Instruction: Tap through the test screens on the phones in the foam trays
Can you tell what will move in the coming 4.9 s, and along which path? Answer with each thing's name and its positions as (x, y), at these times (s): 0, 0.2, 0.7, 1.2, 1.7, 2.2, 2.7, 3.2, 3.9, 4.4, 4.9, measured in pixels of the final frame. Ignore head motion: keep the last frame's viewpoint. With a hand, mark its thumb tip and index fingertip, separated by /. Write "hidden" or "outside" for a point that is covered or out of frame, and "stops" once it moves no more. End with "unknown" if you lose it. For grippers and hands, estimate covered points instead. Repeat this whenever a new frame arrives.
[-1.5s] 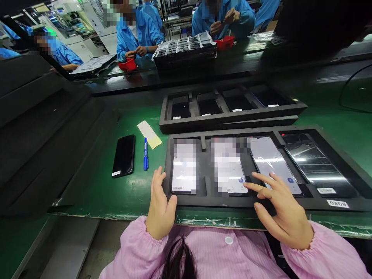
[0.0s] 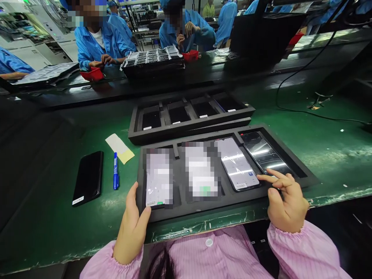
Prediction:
right hand: (269, 188)/(273, 189) (264, 186)/(267, 188) (269, 192)/(270, 191) (259, 175)/(260, 174) (259, 187)/(251, 185) (265, 185)/(252, 179) (252, 172)/(245, 161) (259, 181)/(248, 176) (258, 176)/(245, 171) (248, 175)/(235, 168) (255, 167)/(244, 159)

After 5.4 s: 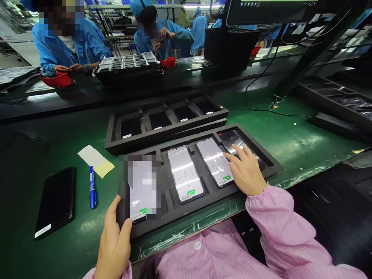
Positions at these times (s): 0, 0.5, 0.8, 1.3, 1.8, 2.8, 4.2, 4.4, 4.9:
right hand: (231, 162)/(223, 155) (230, 165)/(222, 157) (234, 166)/(225, 160) (224, 178)/(215, 174) (242, 174)/(232, 172) (225, 186)/(219, 182) (203, 186)/(196, 186) (196, 188)/(189, 186) (197, 188)/(190, 187)

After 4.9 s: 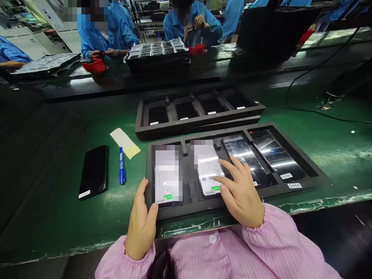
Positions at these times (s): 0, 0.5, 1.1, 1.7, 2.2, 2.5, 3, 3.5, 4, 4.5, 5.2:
left hand: (151, 200)/(144, 182) (152, 200)/(144, 182) (151, 200)/(144, 181) (160, 219)/(156, 198) (164, 221)/(168, 203) (165, 219)/(171, 204) (165, 220)/(170, 202) (161, 221)/(163, 201) (163, 218)/(163, 196) (165, 222)/(170, 205) (164, 222)/(170, 205)
right hand: (223, 184)/(213, 182) (233, 185)/(221, 185) (224, 190)/(213, 186) (210, 203)/(198, 193) (194, 206)/(183, 202) (195, 206)/(184, 202) (193, 207)/(185, 202) (184, 206)/(177, 198) (191, 204)/(187, 203) (197, 206)/(189, 207) (195, 207)/(187, 204)

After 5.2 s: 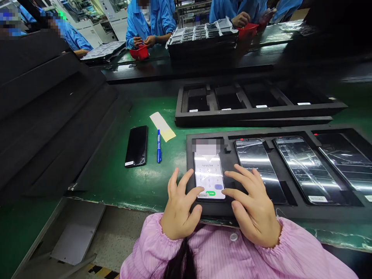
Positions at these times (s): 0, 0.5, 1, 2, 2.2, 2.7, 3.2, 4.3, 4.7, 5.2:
left hand: (197, 204)/(203, 191) (196, 203)/(201, 188) (196, 201)/(201, 188) (196, 202)/(202, 189) (194, 201)/(198, 188) (194, 201)/(194, 176) (191, 189)/(199, 181) (191, 184)/(185, 164) (189, 182)/(180, 162) (190, 178)/(179, 158)
right hand: (235, 200)/(223, 195) (224, 185)/(219, 170) (223, 182)/(220, 167) (236, 194)/(224, 194) (243, 195)/(231, 197) (289, 202)/(280, 203) (309, 199)/(302, 196) (329, 197)/(310, 186) (325, 187)/(306, 172) outside

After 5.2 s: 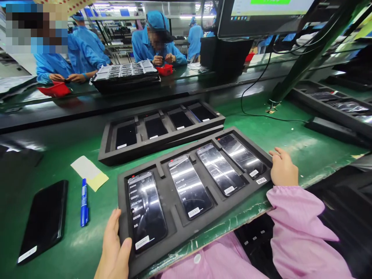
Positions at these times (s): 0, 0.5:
left hand: (127, 232)/(114, 209) (118, 240)/(105, 211)
right hand: (275, 154)/(271, 148) (230, 179)/(221, 168)

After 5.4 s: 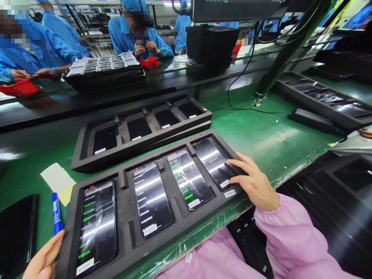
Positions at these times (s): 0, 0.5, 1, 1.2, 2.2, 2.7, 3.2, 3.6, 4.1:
black foam tray of four unlit phones: (152, 125) (152, 125) (152, 125) (152, 125) (147, 164) (151, 196) (172, 188) stops
right hand: (241, 179)/(229, 185) (237, 174)/(225, 162) (236, 168)/(232, 150) (214, 143)/(214, 124) unknown

